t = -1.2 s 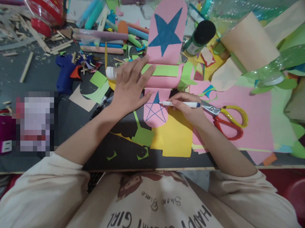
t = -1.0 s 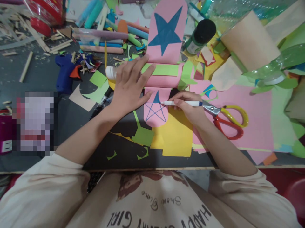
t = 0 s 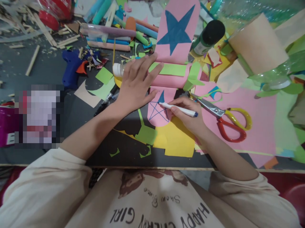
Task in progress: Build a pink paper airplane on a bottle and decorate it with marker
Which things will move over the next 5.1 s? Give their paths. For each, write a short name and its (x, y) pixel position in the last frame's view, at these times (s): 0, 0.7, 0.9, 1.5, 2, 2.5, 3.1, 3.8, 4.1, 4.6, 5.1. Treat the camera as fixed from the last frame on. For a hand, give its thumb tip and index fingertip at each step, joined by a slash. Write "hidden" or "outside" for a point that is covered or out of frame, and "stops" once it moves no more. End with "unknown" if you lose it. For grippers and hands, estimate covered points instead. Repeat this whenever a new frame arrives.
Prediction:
left hand: (158, 92)/(166, 64) (159, 92)/(167, 64) (159, 92)/(166, 65) (159, 92)/(166, 65) (159, 91)/(166, 66) (159, 91)/(166, 67) (158, 92)/(166, 64) (155, 94)/(163, 64) (155, 98)/(163, 63) (155, 100)/(163, 62) (156, 96)/(164, 64)
right hand: (168, 107)/(168, 107) (166, 112)/(165, 113) (168, 109)/(168, 109) (166, 113)/(166, 114) (169, 108)/(168, 108) (170, 107)/(169, 107) (167, 110)/(168, 112) (167, 111)/(166, 114) (171, 107)/(169, 109) (171, 106)/(170, 106) (168, 111)/(167, 112)

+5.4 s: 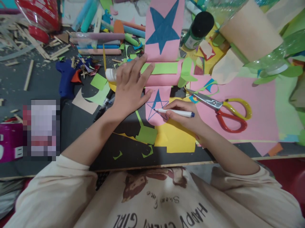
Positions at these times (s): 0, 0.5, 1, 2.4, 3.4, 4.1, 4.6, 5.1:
white marker with blue end: (175, 113) (175, 112) (177, 107) (178, 108) (179, 108) (181, 107) stops
right hand: (163, 111)/(164, 112) (162, 112)/(162, 113) (166, 106)/(166, 107) (167, 106)/(167, 108) (168, 105)/(169, 108) stops

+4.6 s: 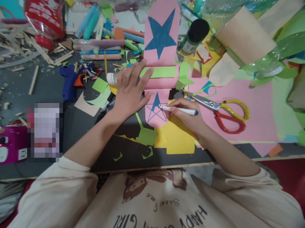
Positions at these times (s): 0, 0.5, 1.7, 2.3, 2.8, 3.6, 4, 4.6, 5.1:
white marker with blue end: (179, 110) (181, 109) (175, 113) (174, 115) (175, 114) stops
right hand: (168, 107)/(169, 110) (169, 107)/(170, 110) (165, 111)/(167, 115) (162, 113)/(163, 116) (164, 113)/(164, 116) (164, 111)/(165, 115) stops

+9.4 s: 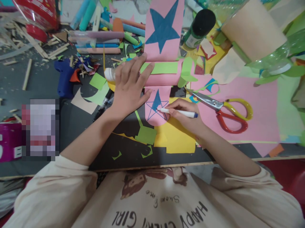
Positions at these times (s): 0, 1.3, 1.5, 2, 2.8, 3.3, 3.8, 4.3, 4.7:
white marker with blue end: (178, 113) (184, 105) (185, 106) (181, 115) (179, 117) (179, 113) (180, 113) stops
left hand: (153, 93)/(157, 66) (151, 97)/(155, 78) (145, 107)/(149, 95) (154, 120)/(151, 103) (152, 119)/(150, 102) stops
right hand: (166, 110)/(167, 115) (173, 101)/(170, 101) (172, 103)/(170, 104) (164, 114)/(166, 115) (164, 114)/(166, 117) (163, 112)/(164, 114) (163, 111)/(165, 113) stops

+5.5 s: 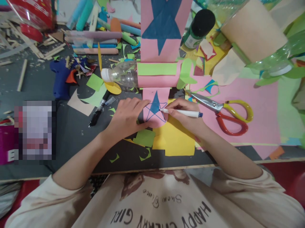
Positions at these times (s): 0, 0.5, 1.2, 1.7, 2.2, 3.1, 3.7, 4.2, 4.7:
white marker with blue end: (182, 113) (182, 110) (184, 111) (185, 114) (174, 118) (174, 119) (176, 122) stops
left hand: (152, 121)/(149, 103) (150, 121)/(148, 103) (151, 120)/(148, 102) (151, 122)/(150, 103) (153, 120)/(150, 103) (145, 115)/(149, 103) stops
right hand: (165, 109)/(168, 114) (165, 108)/(168, 111) (166, 107)/(170, 112) (167, 109)/(169, 112) (161, 117)/(159, 115) (161, 117)/(160, 118) (161, 120)/(160, 122) stops

